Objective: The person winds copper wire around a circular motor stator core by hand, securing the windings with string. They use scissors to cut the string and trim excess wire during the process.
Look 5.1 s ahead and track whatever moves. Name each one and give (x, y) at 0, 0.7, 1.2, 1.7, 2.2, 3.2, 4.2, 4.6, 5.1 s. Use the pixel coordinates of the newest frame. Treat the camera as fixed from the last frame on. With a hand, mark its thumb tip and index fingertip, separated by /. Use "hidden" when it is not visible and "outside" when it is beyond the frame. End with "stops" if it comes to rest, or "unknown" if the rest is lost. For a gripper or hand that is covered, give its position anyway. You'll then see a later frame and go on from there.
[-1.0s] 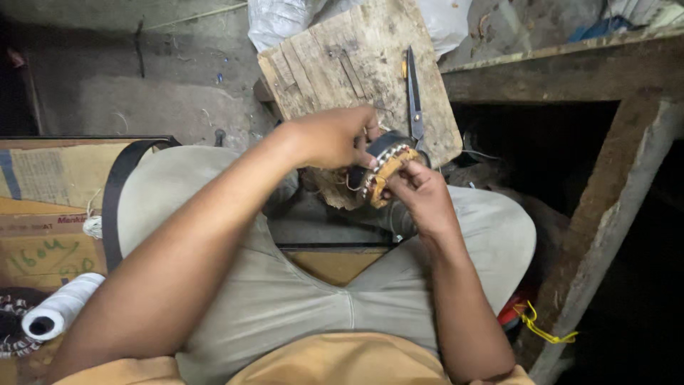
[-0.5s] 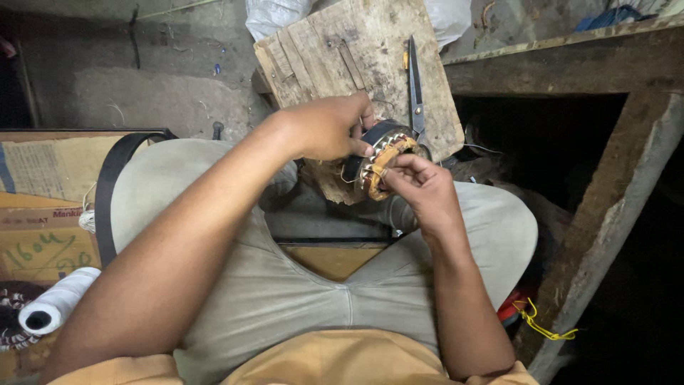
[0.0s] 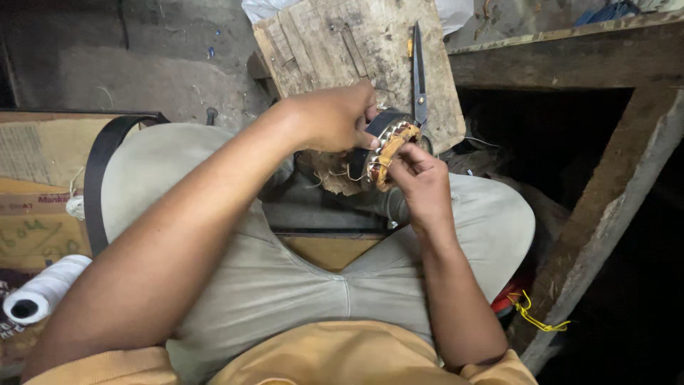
copper-wound motor stator with string ties: (386, 150) (383, 153) (383, 157) (383, 154) (381, 153) (366, 147) (348, 108) (359, 102) (337, 169)
large metal scissors: (420, 99) (420, 99) (420, 99) (420, 99) (420, 99) (417, 108) (403, 169) (386, 168) (429, 153)
left hand: (372, 146)/(364, 114) (373, 155)/(365, 120) (370, 162)/(363, 129) (362, 164)/(358, 118) (356, 156)/(354, 118) (363, 119)/(362, 102) (332, 96)/(338, 69) (336, 92)/(343, 64) (353, 157)/(375, 155)
right hand: (387, 160)/(383, 154) (383, 161)/(379, 150) (384, 168)/(378, 145) (383, 165)/(377, 147) (383, 164)/(379, 163) (395, 168)/(427, 145) (471, 195)/(403, 227) (452, 186)/(389, 226) (444, 176)/(412, 187)

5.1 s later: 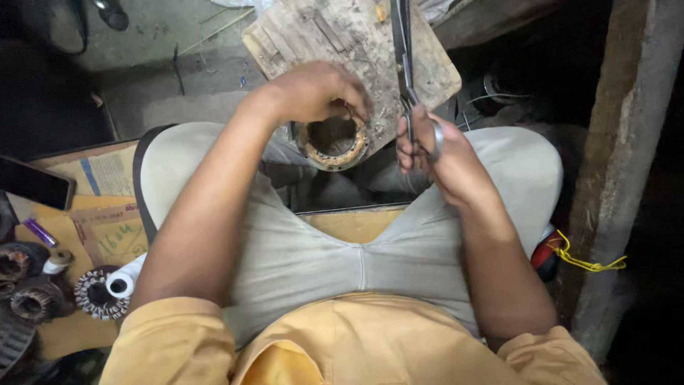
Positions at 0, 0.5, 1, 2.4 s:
copper-wound motor stator with string ties: (332, 136) (337, 120) (358, 126) (360, 147)
large metal scissors: (407, 94) (386, 73) (395, 67) (385, 62)
left hand: (345, 122)/(366, 116) (371, 148)/(325, 87) (365, 168)/(353, 74) (323, 152)/(373, 86)
right hand: (419, 108)/(399, 132) (375, 109)/(399, 111) (400, 113)/(404, 95) (411, 97)/(411, 89)

